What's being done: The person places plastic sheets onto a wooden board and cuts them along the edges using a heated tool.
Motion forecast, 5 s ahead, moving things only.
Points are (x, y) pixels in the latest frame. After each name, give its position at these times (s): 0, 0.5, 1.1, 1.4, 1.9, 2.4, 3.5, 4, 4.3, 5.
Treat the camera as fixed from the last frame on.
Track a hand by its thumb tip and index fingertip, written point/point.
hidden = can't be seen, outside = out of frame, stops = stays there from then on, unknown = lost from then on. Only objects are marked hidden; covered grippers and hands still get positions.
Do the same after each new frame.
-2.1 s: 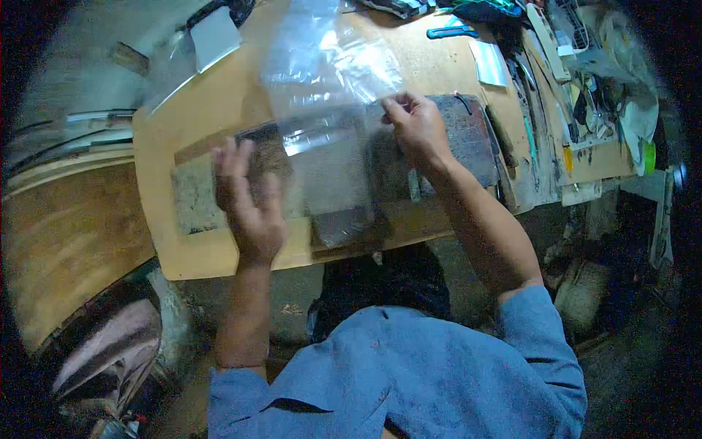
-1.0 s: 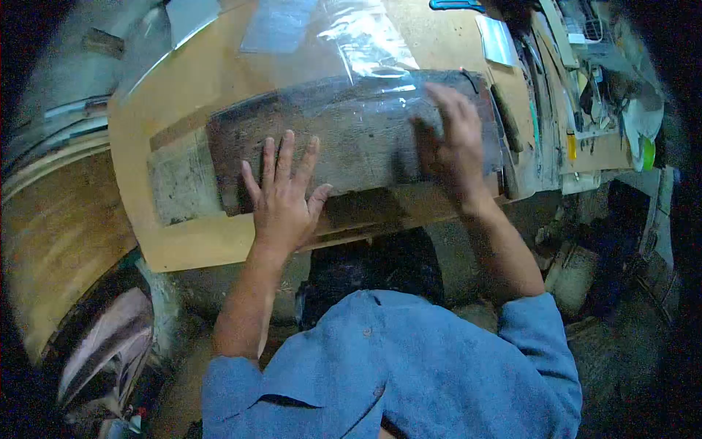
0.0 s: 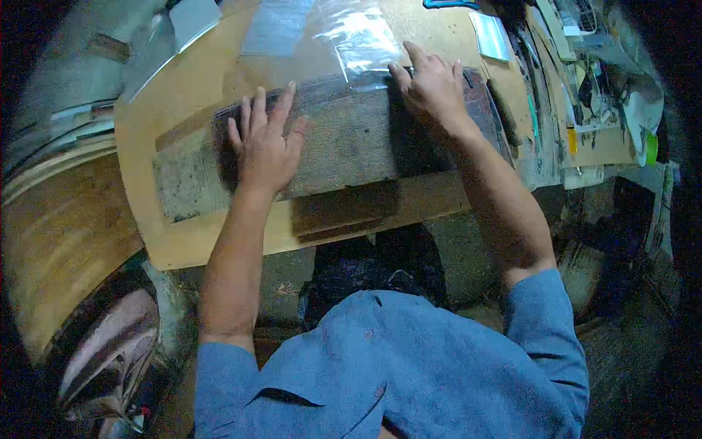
clear plastic sheet: (346, 132) (344, 131) (372, 130) (380, 127) (380, 129) (381, 134) (361, 154) (361, 157) (362, 157) (362, 148)
right hand: (395, 68)/(410, 47) (406, 63)/(414, 41) (490, 180)/(498, 177) (496, 155)/(509, 148) (498, 148)/(502, 143) (504, 156)/(501, 155) (394, 239)/(392, 238) (392, 209)/(391, 211) (390, 205)/(387, 207) (424, 200)/(417, 161)

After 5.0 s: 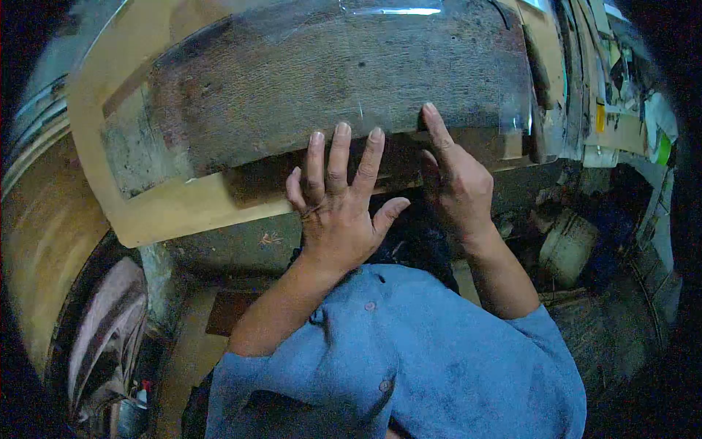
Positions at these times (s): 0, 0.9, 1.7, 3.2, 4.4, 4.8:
clear plastic sheet: (353, 88) (354, 89) (354, 84) (348, 84) (365, 74) (361, 86)
thin dark stick with glowing tip: (500, 13) (500, 13) (500, 13) (378, 125) (494, 4) outside
left hand: (400, 200)/(377, 137) (403, 197)/(380, 134) (398, 196)/(382, 136) (383, 195)/(379, 135) (367, 193)/(321, 158) (351, 171)/(353, 173)
right hand: (434, 160)/(430, 111) (433, 159)/(430, 110) (444, 152)/(456, 99) (410, 140)/(402, 119) (509, 10)/(511, 10) (468, 131)/(467, 123)

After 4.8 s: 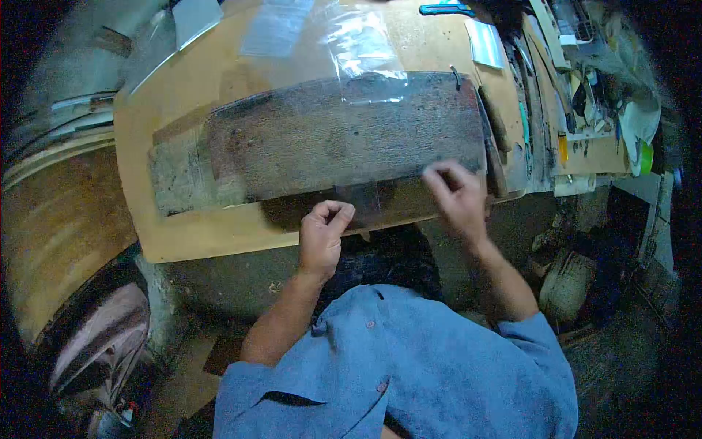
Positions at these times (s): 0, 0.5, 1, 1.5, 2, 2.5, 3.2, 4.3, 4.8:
clear plastic sheet: (356, 148) (355, 150) (362, 148) (317, 151) (200, 168) (201, 156) (196, 164) (230, 168) (221, 175)
left hand: (349, 208)/(350, 210) (317, 208)/(342, 211) (309, 207)/(335, 210) (267, 199)/(289, 199) (152, 213)/(157, 209) (173, 231)/(177, 226) (173, 252)/(164, 274) (215, 270)/(199, 287) (214, 269)/(199, 285)
right hand: (426, 173)/(427, 168) (394, 200)/(386, 206) (382, 219)/(377, 225) (372, 218)/(369, 224) (364, 224)/(364, 227) (389, 217)/(386, 218) (499, 98)/(498, 93) (450, 61)/(459, 64) (451, 39)/(454, 45)

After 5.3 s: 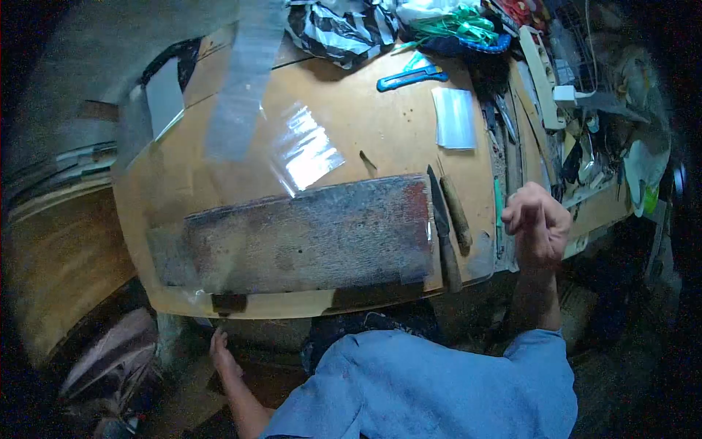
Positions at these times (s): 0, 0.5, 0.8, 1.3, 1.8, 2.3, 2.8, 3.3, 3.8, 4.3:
thin dark stick with glowing tip: (367, 160) (367, 160) (372, 151) (381, 134) (397, 186) stops
left hand: (218, 331)/(219, 325) (225, 337)/(227, 330) (233, 342)/(234, 338) (241, 344)/(240, 343) (241, 335)/(241, 331) (242, 329)/(240, 326) (253, 317)/(257, 317) (253, 320)/(255, 323) (254, 327)/(253, 325) (268, 329)/(264, 329)
right hand: (501, 219)/(497, 211) (383, 136)/(392, 133) (374, 156)/(360, 145) (400, 135)/(400, 129) (416, 208)/(408, 197) (490, 301)/(461, 282) outside (492, 301)/(484, 302) (474, 280)/(464, 276) (465, 284)/(460, 289)

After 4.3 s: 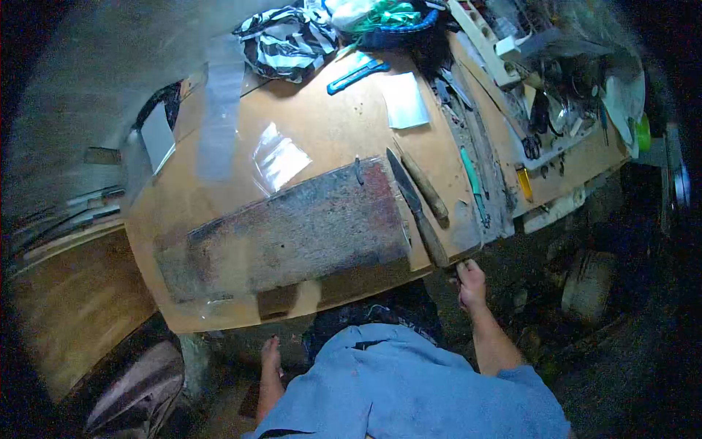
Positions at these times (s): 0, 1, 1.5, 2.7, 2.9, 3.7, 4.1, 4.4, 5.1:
left hand: (277, 337)/(275, 338) (287, 334)/(286, 336) (276, 333)/(272, 334) (225, 367)/(231, 346) (223, 384)/(248, 370) (270, 398)/(284, 399) (254, 389)/(267, 391) (234, 358)/(244, 354) (239, 334)/(246, 332)
right hand: (459, 261)/(455, 268) (432, 308)/(436, 299) (426, 307)/(429, 311) (285, 406)/(245, 397) (281, 403)/(238, 422) (269, 396)/(257, 413) (261, 385)/(247, 407) (248, 366)/(251, 374) (262, 217)/(255, 198)

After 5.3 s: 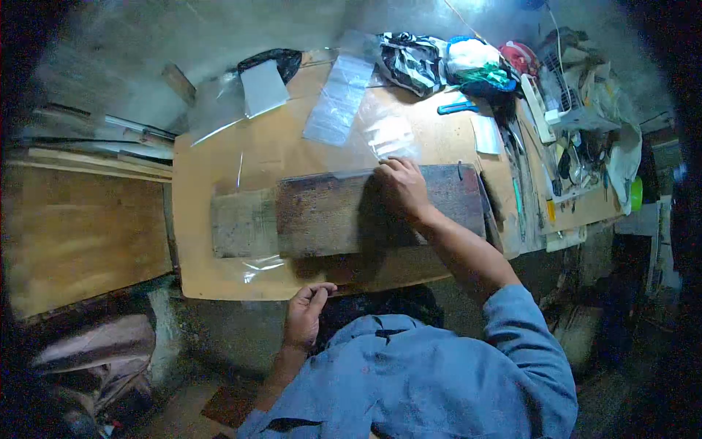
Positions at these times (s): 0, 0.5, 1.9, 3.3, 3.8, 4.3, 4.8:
clear plastic sheet: (384, 140) (372, 148) (351, 190) (381, 214) (381, 213) (396, 215) (401, 212)
left hand: (322, 289)/(330, 287) (348, 238)/(349, 229) (313, 156)/(305, 146) (362, 231)/(363, 201) (352, 234)/(355, 206) (373, 260)/(364, 228) (398, 273)/(387, 240)
right hand: (382, 177)/(380, 166) (380, 184)/(390, 180) (388, 241)/(380, 231) (396, 257)/(412, 224) (401, 264)/(413, 231) (476, 230)/(489, 225) (485, 229)/(487, 228)

